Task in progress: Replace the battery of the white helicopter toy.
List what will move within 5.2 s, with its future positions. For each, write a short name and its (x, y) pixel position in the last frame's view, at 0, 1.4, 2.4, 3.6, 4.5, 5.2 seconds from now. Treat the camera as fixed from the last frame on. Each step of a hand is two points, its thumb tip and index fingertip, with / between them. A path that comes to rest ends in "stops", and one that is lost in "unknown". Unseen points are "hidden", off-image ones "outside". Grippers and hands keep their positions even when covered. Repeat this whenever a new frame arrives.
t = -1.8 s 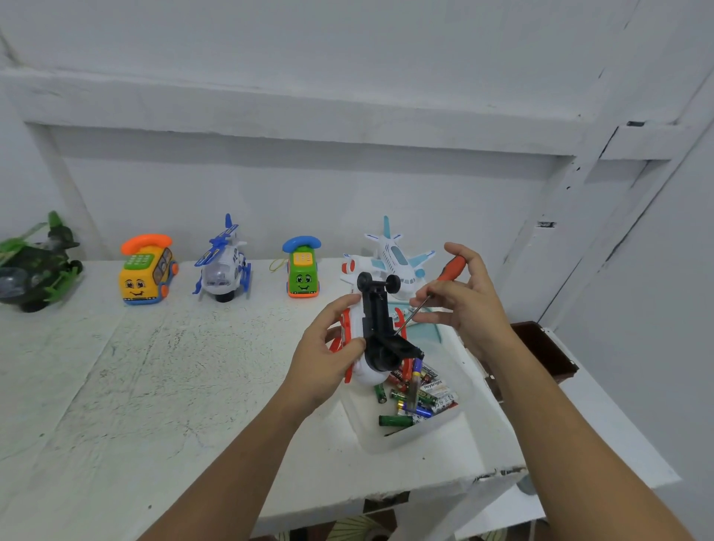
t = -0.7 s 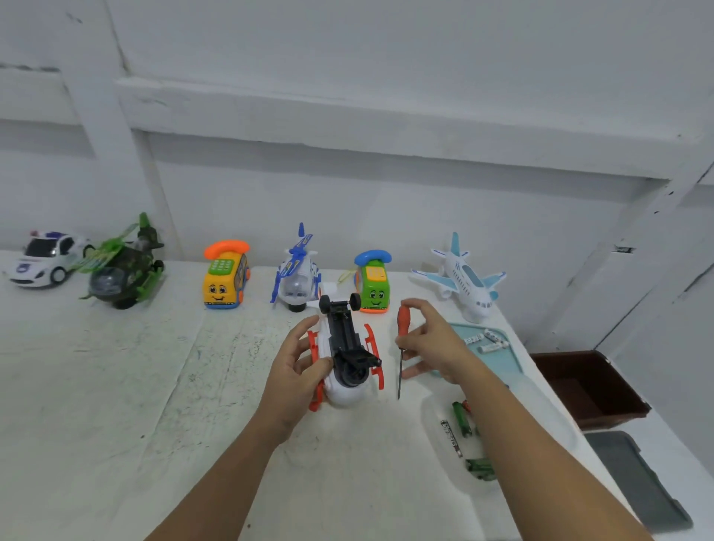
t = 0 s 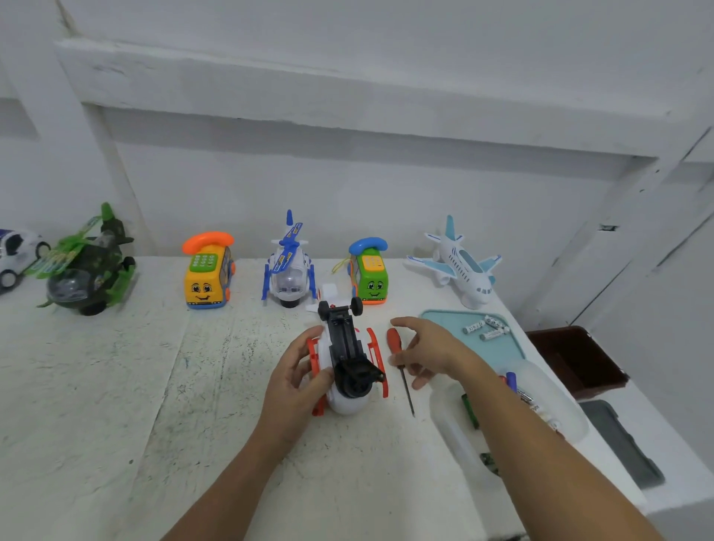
white and red toy helicopter: (348, 366) (347, 365) (345, 365) (348, 366) (348, 365) (388, 346)
red-handled screwdriver: (400, 363) (417, 386) stops
white AA battery: (473, 327) (376, 305) (343, 342) (344, 341) (343, 340) hidden
white AA battery: (495, 334) (495, 334) (495, 334) hidden (398, 302) (393, 313)
left hand: (331, 369)/(325, 328) (327, 371)/(324, 331) (330, 370)/(325, 331) (332, 370)/(326, 332) (327, 371)/(324, 332) (378, 350)/(373, 304)
right hand: (391, 363)/(389, 320) (375, 314)/(379, 291) (344, 339)/(335, 319) (483, 332)/(476, 326) (395, 318)/(399, 288) (390, 322)/(394, 298)

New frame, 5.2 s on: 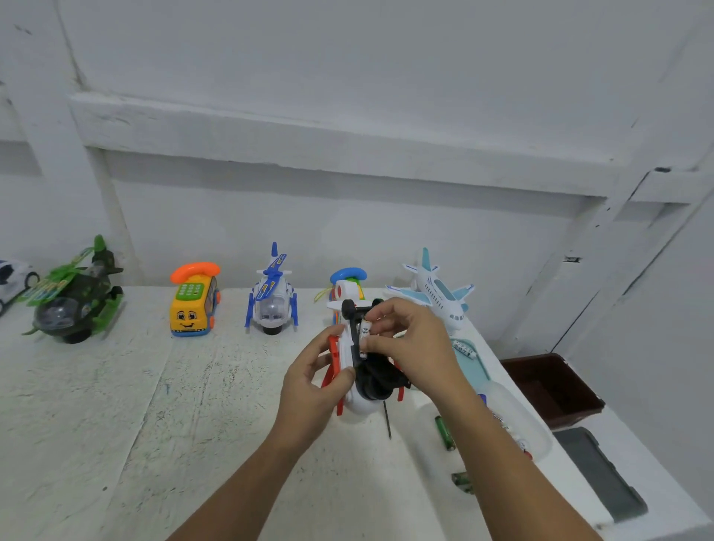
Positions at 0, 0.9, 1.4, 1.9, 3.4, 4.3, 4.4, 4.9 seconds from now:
white and red toy helicopter: (361, 366) (424, 335) (434, 340) (435, 337) (355, 349) (320, 374) (325, 381) (328, 396)
white AA battery: hidden (418, 310) (427, 318) (426, 316) (344, 324) hidden hidden hidden
white AA battery: (464, 349) (464, 349) (462, 346) (462, 309) hidden hidden hidden hidden
left hand: (352, 370)/(347, 326) (412, 336)/(408, 300) (418, 345)/(411, 310) (420, 341)/(413, 308) (337, 355)/(334, 316) (307, 377)/(299, 329) (304, 385)/(308, 339) (304, 402)/(322, 361)
right hand: (363, 343)/(367, 321) (455, 317)/(455, 297) (468, 354)/(465, 345) (463, 323)/(463, 312) (366, 327)/(372, 321) (326, 347)/(338, 338) (325, 355)/(338, 345) (365, 355)/(360, 345)

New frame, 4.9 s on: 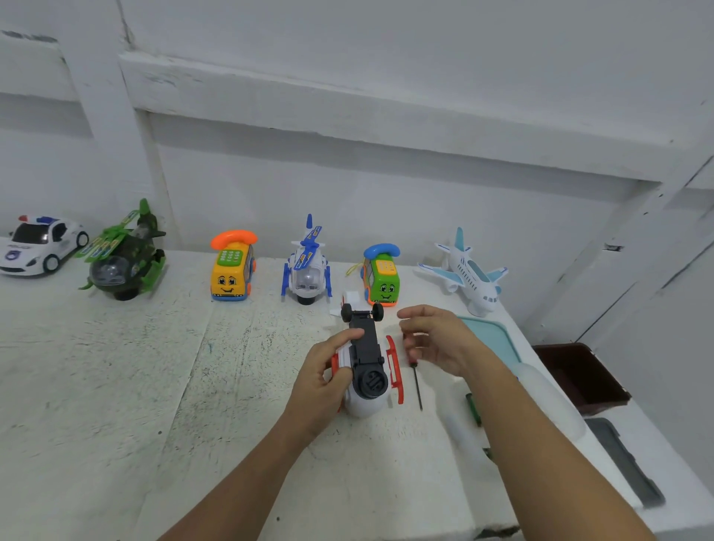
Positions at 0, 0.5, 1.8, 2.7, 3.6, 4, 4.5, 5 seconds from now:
red-handled screwdriver: (415, 376) (418, 380) (422, 287) (410, 281) (409, 284) (406, 284) (405, 281) (479, 315)
left hand: (341, 370)/(361, 332) (343, 372)/(362, 337) (367, 379)/(365, 341) (372, 384)/(367, 340) (372, 384)/(367, 341) (372, 383)/(367, 340) (372, 384)/(367, 341) (379, 384)/(374, 340)
right hand: (400, 330)/(395, 320) (414, 344)/(403, 331) (428, 276)/(456, 256) (404, 276)/(408, 246) (390, 282)/(400, 250) (386, 284)/(396, 253) (390, 282)/(405, 248) (478, 316)/(494, 297)

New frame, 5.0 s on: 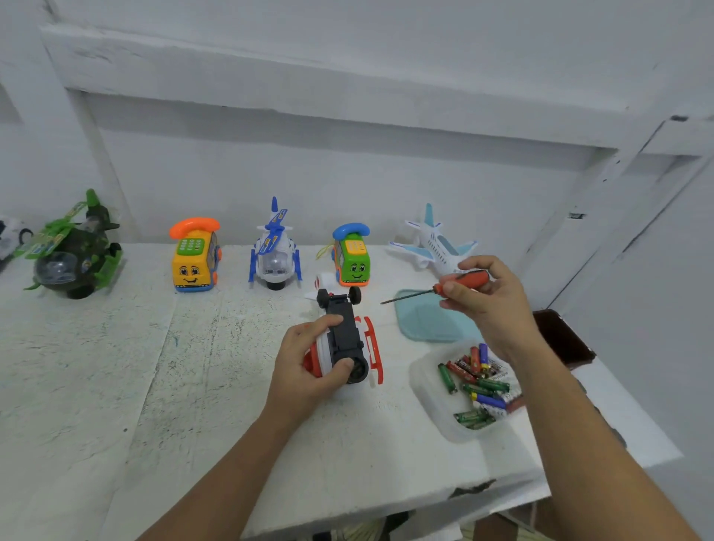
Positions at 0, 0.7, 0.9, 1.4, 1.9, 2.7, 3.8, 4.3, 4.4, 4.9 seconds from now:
white and red toy helicopter: (344, 342) (389, 347) (390, 349) (383, 339) (346, 321) (305, 307) (291, 288) (218, 320) (203, 329) (177, 351)
red-handled screwdriver: (444, 287) (475, 378) stops
left hand: (349, 362)/(343, 319) (399, 369)/(394, 322) (401, 368)/(395, 321) (397, 342)/(380, 300) (315, 325)/(326, 276) (293, 328)/(292, 267) (302, 338)/(250, 260) (213, 381)/(189, 310) (199, 388)/(174, 318) (169, 400)/(142, 335)
right hand: (444, 289)/(459, 268) (491, 390)/(486, 367) (490, 391)/(481, 367) (452, 356)/(450, 326) (349, 346)/(358, 298) (321, 331)/(318, 281) (313, 303)/(310, 264) (212, 363)/(225, 294) (195, 368)/(209, 301) (171, 386)/(176, 325)

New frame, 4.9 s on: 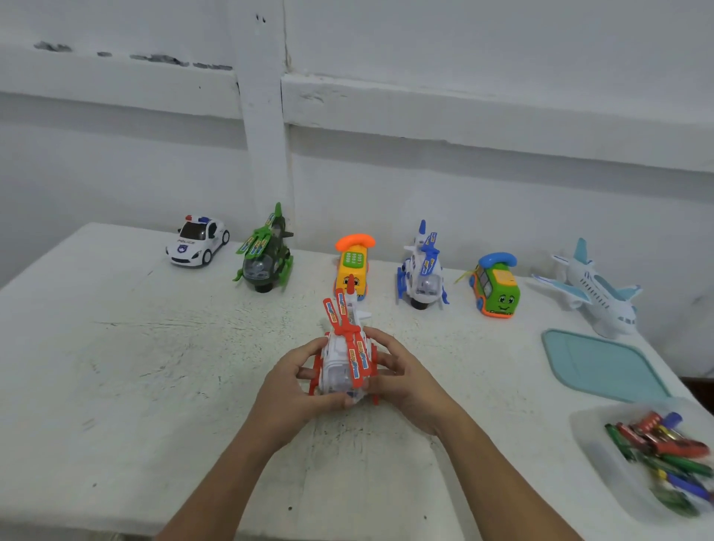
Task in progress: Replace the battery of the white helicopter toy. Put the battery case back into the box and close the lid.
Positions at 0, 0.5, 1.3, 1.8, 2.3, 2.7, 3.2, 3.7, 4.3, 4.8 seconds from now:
teal plastic lid: (602, 367) (602, 367) (602, 367) (609, 365) (637, 357) outside (696, 455) (681, 452) (688, 459) (692, 462)
clear plastic battery case: (653, 457) (653, 457) (653, 457) (653, 457) (653, 457) (653, 457) (676, 490) (666, 489) (676, 495) (680, 500)
left hand: (357, 401)/(330, 336) (358, 400)/(337, 333) (562, 362)/(544, 309) (631, 388)/(576, 339) (664, 371)/(597, 321) outside/(675, 413) (708, 511)/(689, 479) (680, 511)/(643, 443) (658, 501)/(638, 429) (660, 508)/(637, 427)
right hand: (356, 388)/(357, 333) (359, 382)/(362, 335) (567, 363)/(568, 313) (652, 382)/(644, 346) (712, 354)/(708, 326) outside outside outside outside outside

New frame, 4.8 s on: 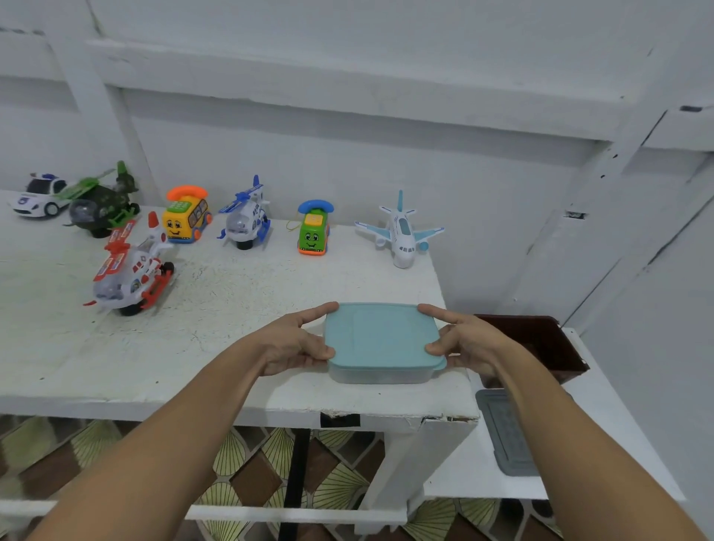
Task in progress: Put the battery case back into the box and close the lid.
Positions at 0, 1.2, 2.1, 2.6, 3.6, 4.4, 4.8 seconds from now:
teal plastic lid: (383, 335) (620, 354) (547, 331) (524, 347) (533, 342) stops
clear plastic battery case: (383, 367) (599, 388) (543, 350) (521, 359) (522, 359) (522, 359) hidden
gray box lid: (520, 432) (520, 432) (520, 432) (520, 432) (520, 432) (549, 437) (558, 386)
left hand: (329, 359)/(340, 310) (577, 374)/(567, 317) (534, 350)/(511, 317) (515, 357)/(498, 333) (525, 397)/(504, 376) (531, 448)/(488, 416) (540, 399)/(497, 368)
right hand: (433, 355)/(416, 314) (664, 383)/(658, 342) (577, 345)/(568, 322) (545, 354)/(538, 338) (585, 388)/(587, 365) (589, 435)/(585, 405) (598, 382)/(601, 352)

